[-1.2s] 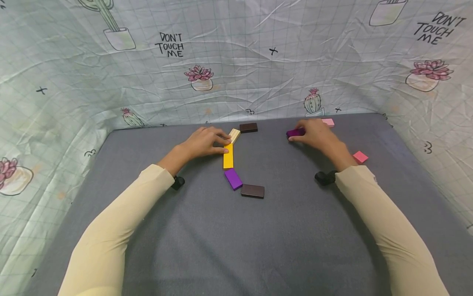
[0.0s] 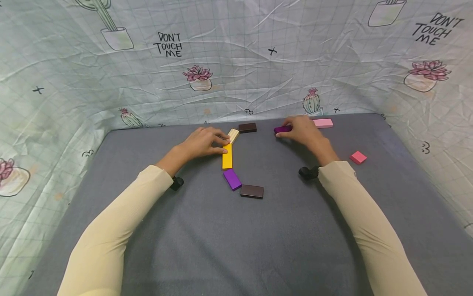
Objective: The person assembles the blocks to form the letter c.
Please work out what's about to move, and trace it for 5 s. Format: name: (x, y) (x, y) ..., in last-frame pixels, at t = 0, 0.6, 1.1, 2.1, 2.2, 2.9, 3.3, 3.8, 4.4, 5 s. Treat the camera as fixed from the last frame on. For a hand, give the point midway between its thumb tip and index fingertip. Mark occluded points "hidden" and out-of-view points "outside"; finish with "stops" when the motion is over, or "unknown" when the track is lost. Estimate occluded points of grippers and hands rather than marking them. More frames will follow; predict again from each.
dark purple rectangular block: (283, 129) (276, 127) (270, 125) (266, 127) stops
right hand: (279, 132) (272, 129) (267, 127) (269, 127) (269, 127) (268, 128) (269, 127) (284, 123) (301, 122) (310, 119)

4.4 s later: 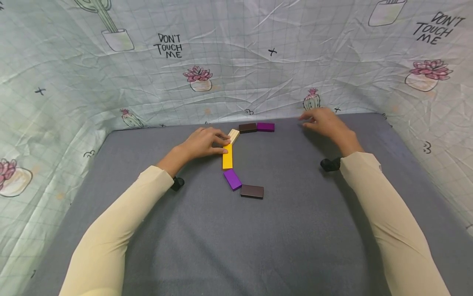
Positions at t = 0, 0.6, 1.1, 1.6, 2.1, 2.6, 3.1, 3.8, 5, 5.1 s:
light pink rectangular block: (322, 123) (322, 123) (322, 123) (320, 123) (320, 123) (321, 122) (322, 122) (320, 120) (320, 131) (318, 137)
right hand: (301, 122) (311, 119) (316, 119) (317, 121) (318, 122) (318, 122) (318, 121) (315, 119) (313, 131) (311, 137)

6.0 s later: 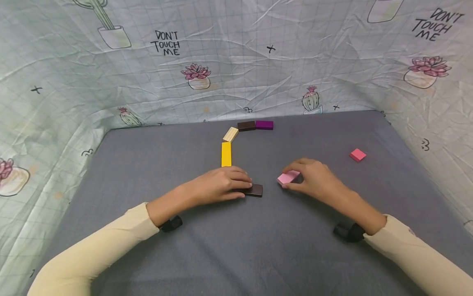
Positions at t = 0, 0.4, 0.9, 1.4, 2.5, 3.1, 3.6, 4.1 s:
light pink rectangular block: (289, 177) (278, 185) (274, 188) stops
right hand: (283, 180) (273, 189) (273, 190) stops

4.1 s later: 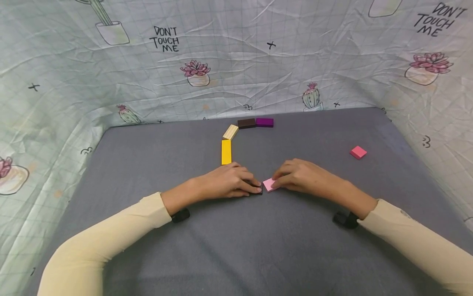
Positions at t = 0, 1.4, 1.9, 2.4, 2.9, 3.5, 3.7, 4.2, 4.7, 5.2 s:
coral pink square block: (358, 152) (358, 152) (358, 152) (357, 153) (356, 152) (356, 153) (355, 153) (353, 154) (348, 153) (343, 155)
right hand: (276, 189) (310, 166) (353, 154) (359, 155) (354, 153) (355, 155) (354, 155) (353, 156) (347, 155) (340, 158)

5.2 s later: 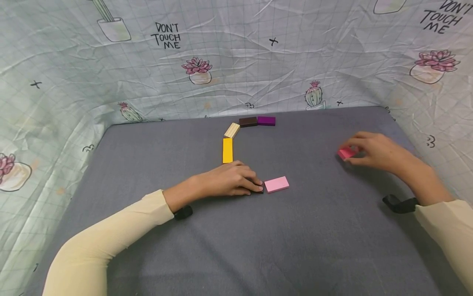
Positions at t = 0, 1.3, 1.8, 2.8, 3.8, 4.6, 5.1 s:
coral pink square block: (346, 154) (331, 159) (324, 162) (310, 166) (294, 176) stops
right hand: (343, 157) (329, 163) (323, 165) (309, 169) (292, 179) stops

